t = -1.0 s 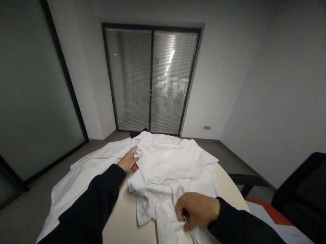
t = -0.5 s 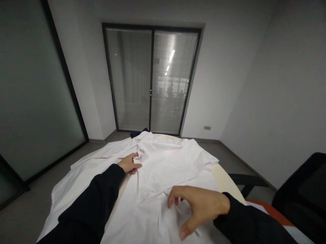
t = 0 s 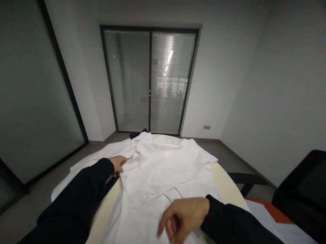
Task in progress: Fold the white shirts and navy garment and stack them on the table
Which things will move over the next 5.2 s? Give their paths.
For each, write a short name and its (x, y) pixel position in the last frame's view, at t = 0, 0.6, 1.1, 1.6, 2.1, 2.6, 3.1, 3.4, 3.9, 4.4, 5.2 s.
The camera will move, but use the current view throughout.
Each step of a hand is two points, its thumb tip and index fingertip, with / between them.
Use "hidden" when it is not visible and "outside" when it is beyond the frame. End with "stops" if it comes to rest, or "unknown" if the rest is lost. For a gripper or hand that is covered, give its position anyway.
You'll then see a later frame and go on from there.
white shirt: (164, 180) (161, 181) (159, 181) (159, 180) (159, 181) (158, 175) (153, 172) (153, 170) (152, 169) (156, 170) (161, 173)
left hand: (124, 172)/(127, 165) (132, 167)/(132, 165) (140, 150)/(138, 151) (142, 147)/(141, 149) (143, 151)/(142, 147) (142, 153)/(139, 148) (140, 153)/(140, 148) (140, 153)/(140, 148) (137, 149)/(141, 147) (148, 148)/(150, 143) (157, 165)/(157, 156)
right hand: (176, 243)/(161, 225) (191, 223)/(174, 180) (179, 204)/(172, 173) (180, 200)/(172, 177) (179, 189)/(173, 173) (168, 147)/(168, 148) (160, 143)/(159, 140) (158, 142)/(159, 142) (154, 144)/(154, 141) (156, 138)/(155, 140) (157, 142)/(156, 143)

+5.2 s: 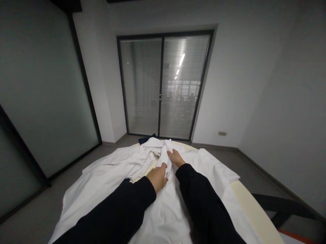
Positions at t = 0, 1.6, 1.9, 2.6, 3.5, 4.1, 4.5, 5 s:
white shirt: (171, 188) (174, 189) (171, 185) (172, 185) (189, 192) (186, 193) (182, 194) (185, 201)
left hand: (165, 180)/(166, 169) (178, 219)/(180, 219) (180, 232)/(188, 218) (182, 236)/(188, 207) (188, 219)/(187, 194) (184, 207)/(183, 190) (183, 207)/(182, 193) (183, 211)/(187, 193)

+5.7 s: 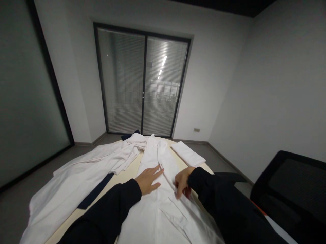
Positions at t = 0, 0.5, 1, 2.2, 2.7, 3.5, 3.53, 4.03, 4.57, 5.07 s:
white shirt: (163, 186) (161, 189) (161, 188) (162, 185) (159, 182) (153, 179) (153, 179) (152, 171) (154, 171) (154, 175)
left hand: (158, 185)/(163, 170) (159, 180)/(163, 166) (159, 179)/(166, 168) (161, 173)/(162, 161) (160, 173)/(161, 171) (162, 189)/(169, 181) (162, 190)/(170, 183) (163, 194)/(172, 188) (166, 190)/(167, 191) (154, 168)/(157, 163)
right hand: (177, 201)/(181, 195) (185, 223)/(183, 210) (166, 220)/(160, 210) (178, 167)/(176, 166) (177, 176)/(174, 173) (171, 164)/(169, 164) (172, 161)/(170, 161) (172, 148)/(171, 148) (175, 145)/(174, 145) (168, 147)/(167, 146)

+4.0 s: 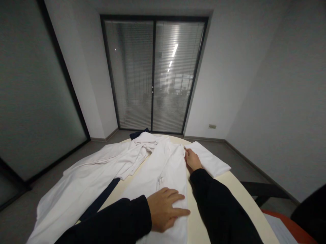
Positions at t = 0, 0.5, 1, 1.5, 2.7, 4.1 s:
white shirt: (163, 182) (165, 183) (165, 186) (164, 188) (168, 193) (166, 204)
left hand: (178, 219)/(190, 213) (182, 216)/(183, 218) (165, 180)/(169, 173) (167, 193)/(170, 182) (189, 229)/(196, 213) outside
right hand: (187, 152)/(185, 151) (190, 149)/(189, 147) (182, 150)/(180, 148) (174, 157)/(175, 152) unknown

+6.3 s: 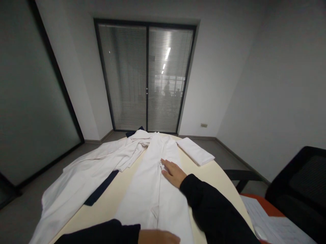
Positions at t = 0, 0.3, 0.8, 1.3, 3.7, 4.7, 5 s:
white shirt: (157, 184) (157, 184) (158, 183) (159, 178) (162, 182) (166, 186) (166, 190)
left hand: outside (143, 175)/(147, 169) (143, 165)/(143, 160) (150, 150)/(151, 151) (147, 169)/(151, 165) (150, 177)/(150, 166) (148, 186)/(152, 166)
right hand: (164, 172)/(162, 160) (172, 163)/(173, 156) (175, 160)/(177, 149) (174, 150)/(176, 144) (179, 170)/(173, 169) (182, 167)/(184, 159) (184, 168)/(184, 159)

